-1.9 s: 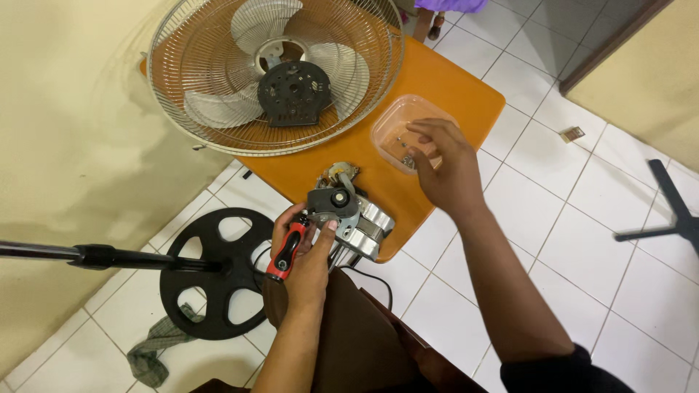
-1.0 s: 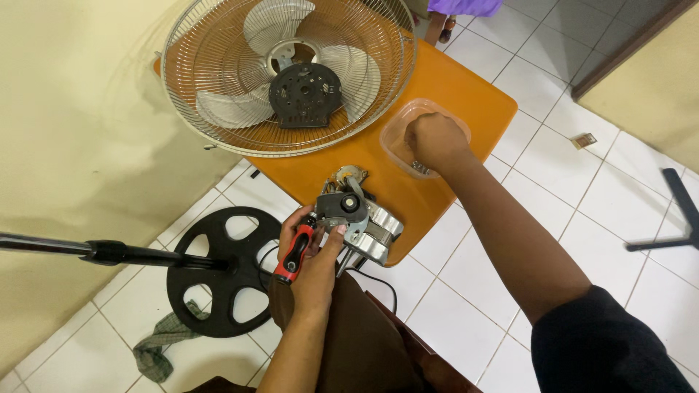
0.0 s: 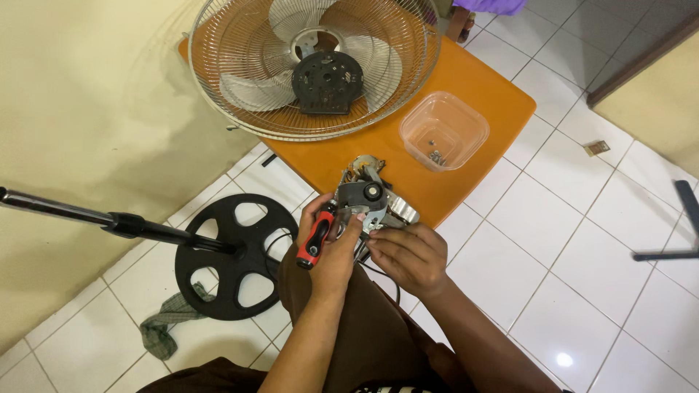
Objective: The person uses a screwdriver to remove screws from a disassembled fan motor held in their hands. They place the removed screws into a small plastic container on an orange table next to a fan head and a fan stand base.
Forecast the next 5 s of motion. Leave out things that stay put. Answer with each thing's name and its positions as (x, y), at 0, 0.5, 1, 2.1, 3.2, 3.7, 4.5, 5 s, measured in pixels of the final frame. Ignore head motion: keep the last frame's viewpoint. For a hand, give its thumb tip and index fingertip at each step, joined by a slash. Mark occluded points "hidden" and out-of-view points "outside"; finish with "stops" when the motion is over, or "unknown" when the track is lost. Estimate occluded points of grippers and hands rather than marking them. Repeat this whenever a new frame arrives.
right hand: (368, 241)/(375, 240) (369, 238)/(376, 232) (369, 230)/(379, 223) (369, 230)/(379, 227) (367, 230)/(377, 230) (366, 229)/(376, 228) (370, 228)/(382, 226) (370, 225)/(384, 228)

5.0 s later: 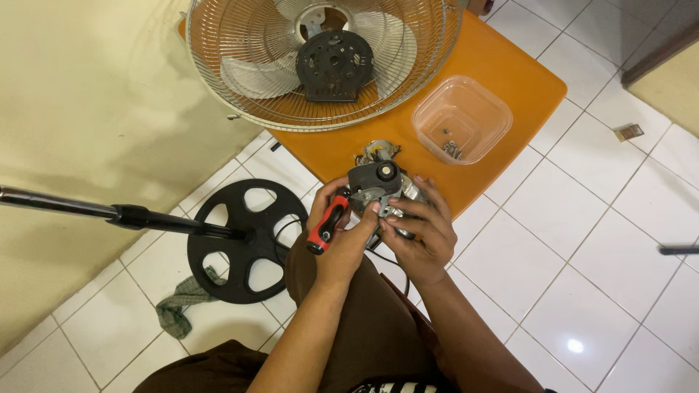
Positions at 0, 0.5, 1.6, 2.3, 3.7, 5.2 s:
right hand: (378, 218)/(393, 221) (379, 215)/(390, 217) (382, 212)/(386, 205) (380, 209)/(387, 202) (382, 217)/(386, 206) (377, 218)/(386, 210)

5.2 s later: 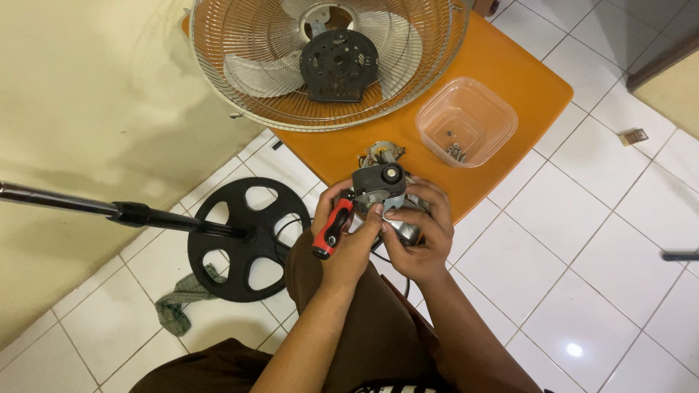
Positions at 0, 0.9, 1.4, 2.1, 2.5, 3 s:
left hand: (379, 207)/(356, 183) (379, 207)/(355, 183) (378, 208)/(353, 185) (384, 210)/(355, 183) (385, 212)/(354, 184) (362, 205)/(348, 185)

